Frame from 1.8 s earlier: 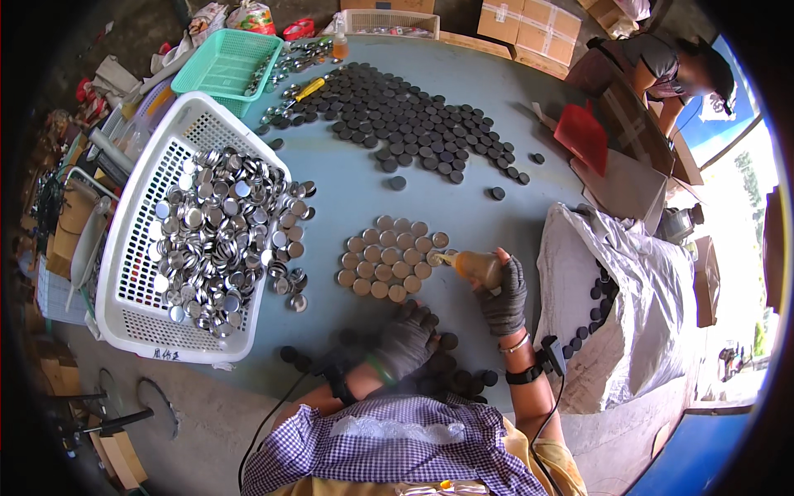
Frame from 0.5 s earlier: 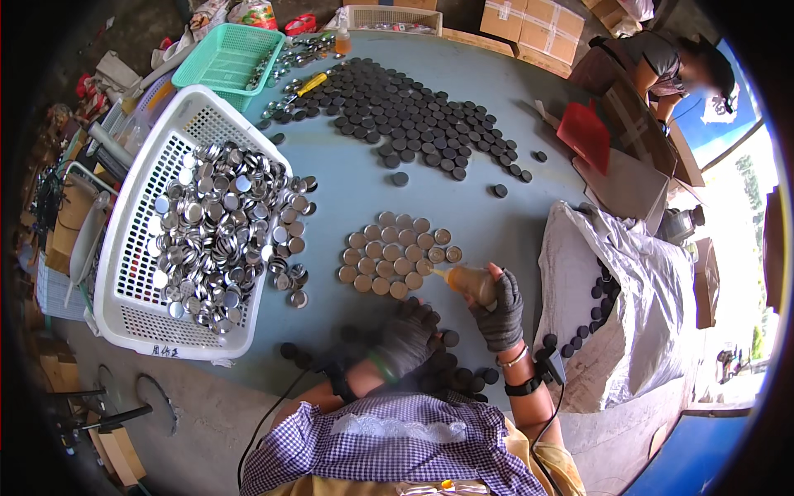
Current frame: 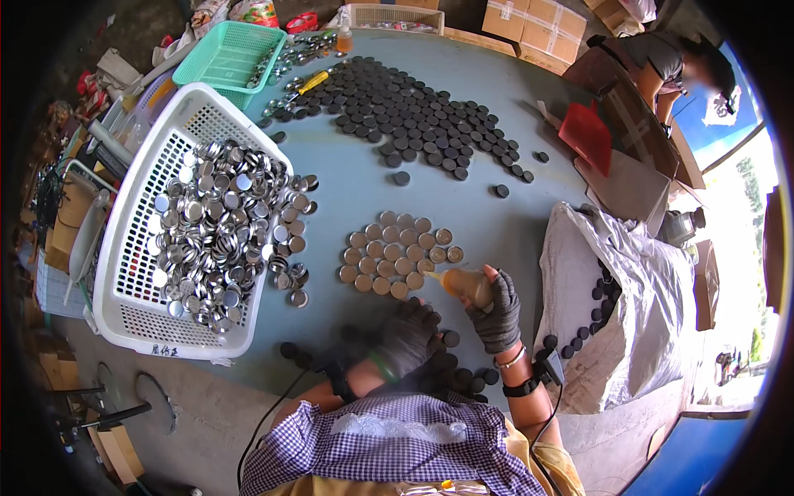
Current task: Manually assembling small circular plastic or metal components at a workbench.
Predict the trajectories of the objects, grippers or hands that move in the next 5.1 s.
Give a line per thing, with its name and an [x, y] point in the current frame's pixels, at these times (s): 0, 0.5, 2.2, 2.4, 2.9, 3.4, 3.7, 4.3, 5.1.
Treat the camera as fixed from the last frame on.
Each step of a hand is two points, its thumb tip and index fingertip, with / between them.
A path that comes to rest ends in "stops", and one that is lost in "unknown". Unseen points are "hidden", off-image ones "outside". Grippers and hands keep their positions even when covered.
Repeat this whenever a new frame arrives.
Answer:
amber glue squeeze bottle: [466, 285] [466, 276] [458, 290] [460, 292] [460, 298] [453, 297] [453, 290] [458, 298] [444, 301]
left hand: [437, 335]/[435, 318] [438, 336]/[436, 318] [434, 330]/[424, 306] [436, 328]/[424, 306] [435, 330]/[424, 307] [425, 336]/[421, 318] [421, 338]/[413, 317] [408, 332]/[397, 306] [411, 333]/[399, 306]
right hand: [466, 298]/[485, 268] [465, 289]/[485, 258] [457, 304]/[479, 272] [459, 306]/[480, 274] [460, 312]/[478, 280] [456, 311]/[470, 278] [455, 303]/[470, 271] [460, 313]/[476, 281] [444, 314]/[465, 281]

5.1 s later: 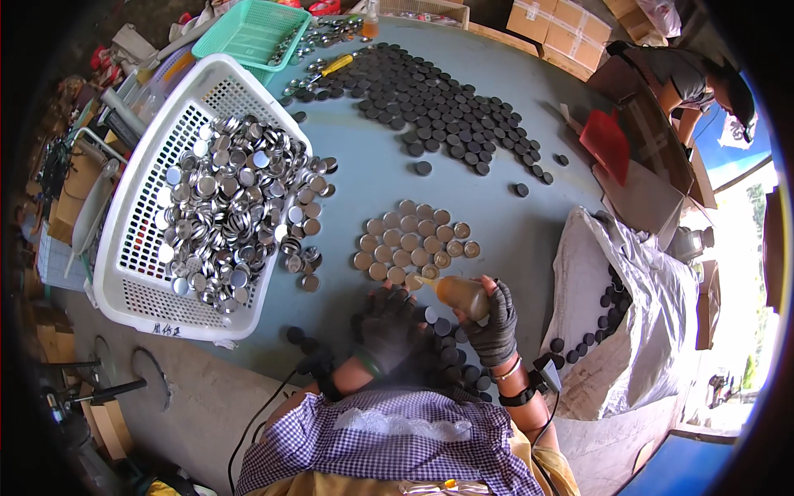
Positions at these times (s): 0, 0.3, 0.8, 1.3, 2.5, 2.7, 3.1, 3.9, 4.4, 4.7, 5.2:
amber glue squeeze bottle: [460, 295] [459, 295] [461, 301] [453, 301] [454, 293] [459, 294] [442, 286] [443, 294] [436, 295] [434, 290] [442, 290]
left hand: [422, 326]/[412, 297] [422, 325]/[412, 299] [422, 325]/[412, 298] [423, 325]/[412, 296] [412, 317]/[398, 289] stops
right hand: [458, 309]/[483, 276] [458, 309]/[480, 276] [462, 316]/[480, 283] [454, 315]/[470, 282] [454, 309]/[475, 276] [457, 309]/[480, 276] [443, 303]/[463, 268] [445, 310]/[461, 276] [437, 311]/[452, 275] [438, 306]/[450, 270] [446, 305]/[459, 268]

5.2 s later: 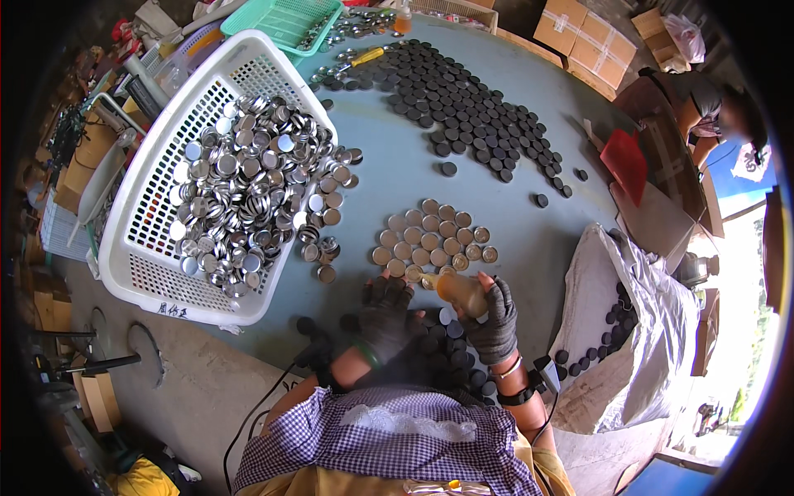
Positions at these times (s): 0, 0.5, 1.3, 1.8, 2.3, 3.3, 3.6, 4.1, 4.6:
amber glue squeeze bottle: [460, 293] [453, 288] [442, 286] [436, 291] [435, 280] [439, 281] [432, 273] [424, 267] [427, 274]
left hand: [420, 314]/[410, 287] [402, 302]/[390, 277] [402, 306]/[391, 280] [403, 305]/[391, 278] [403, 306]/[392, 279] [400, 304]/[386, 278] [390, 293]/[376, 269] stops
right hand: [462, 308]/[479, 273] [452, 306]/[475, 271] [443, 302]/[461, 264] [439, 305]/[455, 270] [435, 297]/[452, 258] [437, 298]/[457, 260] [431, 288]/[452, 251] [425, 279]/[440, 244] [430, 286]/[443, 252]

